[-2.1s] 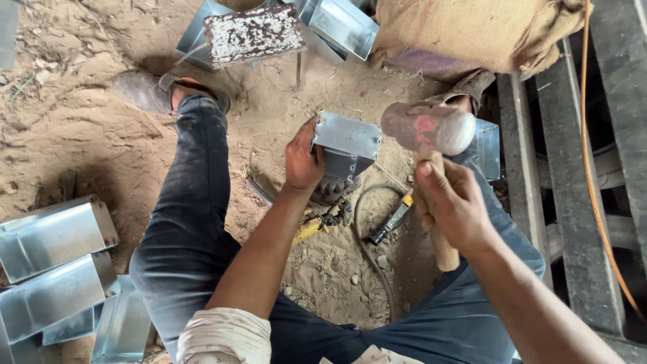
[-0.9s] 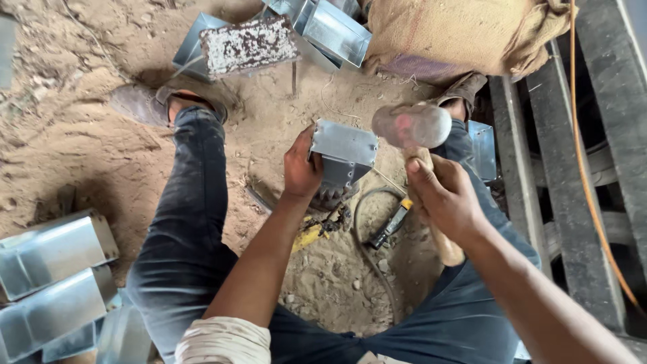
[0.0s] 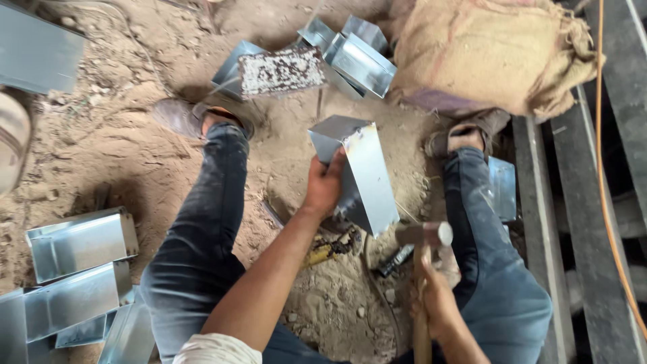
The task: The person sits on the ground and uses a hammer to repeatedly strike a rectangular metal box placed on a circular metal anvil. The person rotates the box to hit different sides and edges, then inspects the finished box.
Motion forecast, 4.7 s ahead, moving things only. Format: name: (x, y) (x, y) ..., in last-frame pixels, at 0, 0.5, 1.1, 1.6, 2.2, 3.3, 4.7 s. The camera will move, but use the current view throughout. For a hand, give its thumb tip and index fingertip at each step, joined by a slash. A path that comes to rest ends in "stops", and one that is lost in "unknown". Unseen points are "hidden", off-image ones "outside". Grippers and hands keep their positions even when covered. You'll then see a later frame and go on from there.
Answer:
wooden-handled hammer: (423, 261) (428, 261) (446, 246) (435, 235) (411, 243) (412, 251) (409, 255)
rectangular sheet metal box: (357, 172) (358, 167) (338, 182) (336, 182) (341, 178) (341, 200) (333, 196)
left hand: (340, 152)/(346, 150) (338, 147)/(339, 141) (344, 184)/(362, 166) (351, 177)/(356, 164) (350, 174)/(358, 162) (352, 227)/(331, 186) (342, 210)/(328, 174)
right hand: (425, 258)/(414, 273) (433, 258)/(417, 277) (442, 252)/(433, 266) (418, 231)/(409, 249) (402, 244)/(398, 262) (404, 247)/(400, 263) (404, 250)/(398, 266)

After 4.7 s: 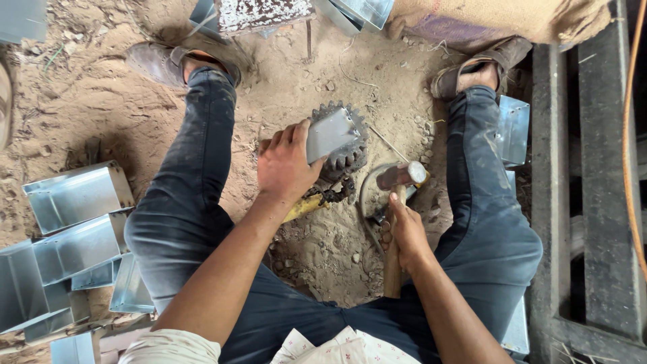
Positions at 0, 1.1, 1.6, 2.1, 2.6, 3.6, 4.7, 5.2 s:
wooden-handled hammer: (398, 200) (420, 181) (411, 174) (399, 169) (399, 165) (420, 163) (382, 169) (471, 174)
rectangular sheet metal box: (313, 142) (320, 140) (323, 141) (320, 139) (320, 132) (319, 131) (314, 128) (374, 125)
left hand: (325, 156)/(306, 118) (327, 136)/(330, 120) (335, 122)/(329, 121) (334, 119)/(331, 122) (335, 117)/(331, 118) (322, 126)/(327, 122) (329, 118)/(332, 119) (351, 118)/(343, 111)
right hand: (393, 195)/(388, 212) (432, 178)/(404, 195) (413, 170)/(391, 191) (407, 170)/(385, 189) (404, 168)/(386, 190) (417, 169)/(396, 180) (386, 173)/(377, 194) (470, 172)/(452, 196)

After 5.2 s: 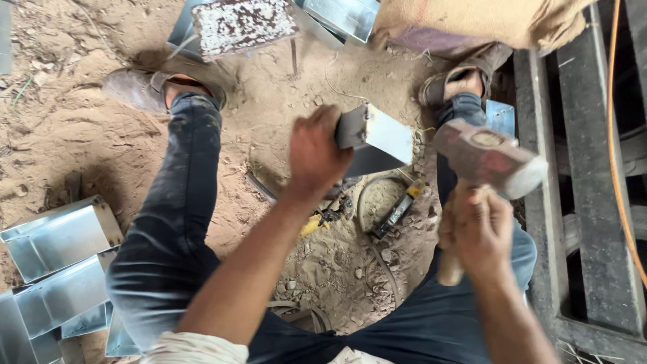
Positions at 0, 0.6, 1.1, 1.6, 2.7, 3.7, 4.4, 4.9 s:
wooden-handled hammer: (475, 187) (372, 183) (378, 169) (363, 171) (394, 117) (456, 195) (413, 178) (398, 186)
rectangular sheet metal box: (372, 141) (366, 160) (367, 167) (368, 163) (375, 161) (317, 158) stops
left hand: (349, 134)/(340, 127) (340, 159)/(334, 142) (342, 159)/(335, 144) (348, 160)/(342, 140) (345, 161)/(341, 141) (339, 143)/(342, 134) (336, 143)/(337, 140) (334, 145)/(332, 138)
right hand: (475, 185)/(457, 209) (369, 194)/(395, 207) (364, 182)/(391, 197) (358, 182)/(385, 185) (373, 130)/(389, 164) (447, 198)/(440, 211) (399, 186)/(401, 204) (399, 182)/(398, 200)

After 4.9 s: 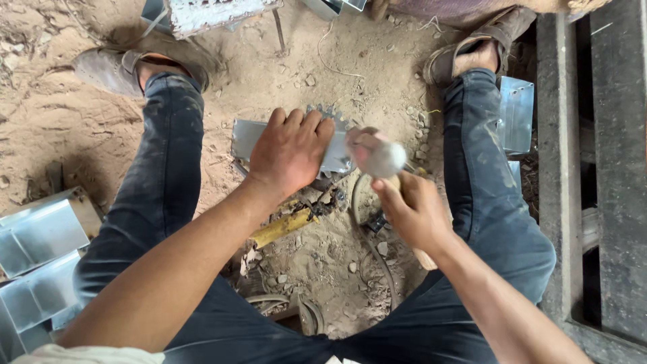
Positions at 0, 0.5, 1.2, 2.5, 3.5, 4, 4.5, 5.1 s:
wooden-handled hammer: (387, 182) (400, 162) (402, 148) (393, 156) (407, 191) stops
rectangular sheet metal box: (291, 147) (296, 141) (294, 146) (291, 145) (290, 149) (290, 149) (290, 135) (296, 162)
left hand: (316, 134)/(315, 126) (316, 136)/(317, 131) (320, 135)/(314, 132) (319, 132)/(314, 131) (375, 271)/(371, 213) (383, 244)/(388, 190) (305, 163)/(319, 116) (288, 146)/(284, 103)
right hand: (387, 178)/(388, 197) (392, 166)/(392, 190) (394, 145)/(392, 172) (385, 157)/(383, 176) (405, 190)/(398, 214) (399, 187)/(391, 208) (405, 183)/(395, 207) (406, 189)/(395, 209)

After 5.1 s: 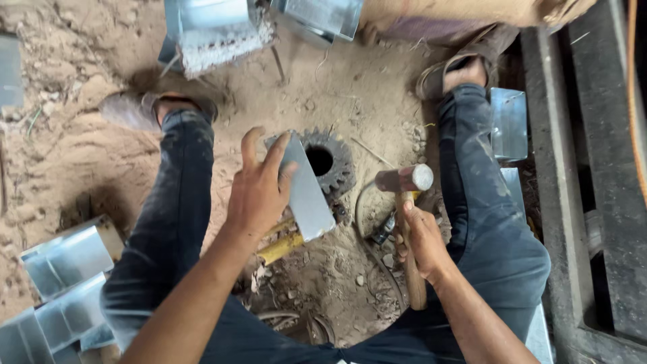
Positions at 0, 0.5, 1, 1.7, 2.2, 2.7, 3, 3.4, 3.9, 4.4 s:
wooden-handled hammer: (405, 203) (407, 210) (400, 209) (395, 180) (386, 173) (389, 155) (394, 167) (397, 202) (414, 199) (450, 195)
rectangular sheet metal box: (301, 187) (295, 177) (286, 171) (292, 166) (291, 167) (291, 168) (293, 171) (291, 171) (288, 171) (321, 144)
left hand: (293, 171)/(287, 132) (303, 205)/(294, 144) (325, 202)/(310, 139) (333, 196)/(312, 145) (334, 198)/(312, 147) (335, 199)/(314, 149) (335, 199)/(312, 146) (335, 197)/(311, 148) (337, 189)/(317, 150) (342, 175)/(318, 152)
right hand: (407, 204)/(398, 224) (411, 209)/(400, 230) (403, 211)/(393, 233) (389, 184)/(390, 210) (384, 167)/(383, 192) (383, 157)/(383, 184) (392, 167)/(388, 191) (392, 197)/(385, 214) (409, 199)/(398, 215) (449, 206)/(435, 215)

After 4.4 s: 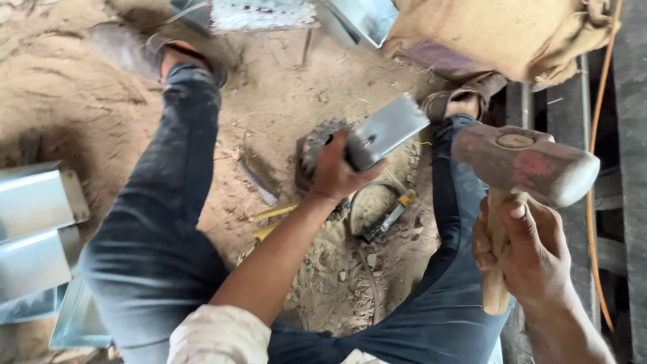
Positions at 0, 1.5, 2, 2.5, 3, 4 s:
wooden-handled hammer: (511, 197) (437, 180) (434, 167) (431, 173) (441, 141) (432, 130)
rectangular sheet metal box: (386, 132) (384, 148) (383, 152) (386, 152) (400, 151) (399, 154)
left hand: (385, 168)/(362, 142) (388, 172)/(368, 144) (390, 176)/(372, 145) (394, 177)/(376, 146) (396, 180)/(378, 151) (398, 184)/(382, 152)
right hand: (514, 205)/(486, 214) (426, 172)/(419, 200) (431, 178)/(435, 213) (429, 164)/(428, 200) (430, 155)/(431, 191) (432, 144)/(437, 177)

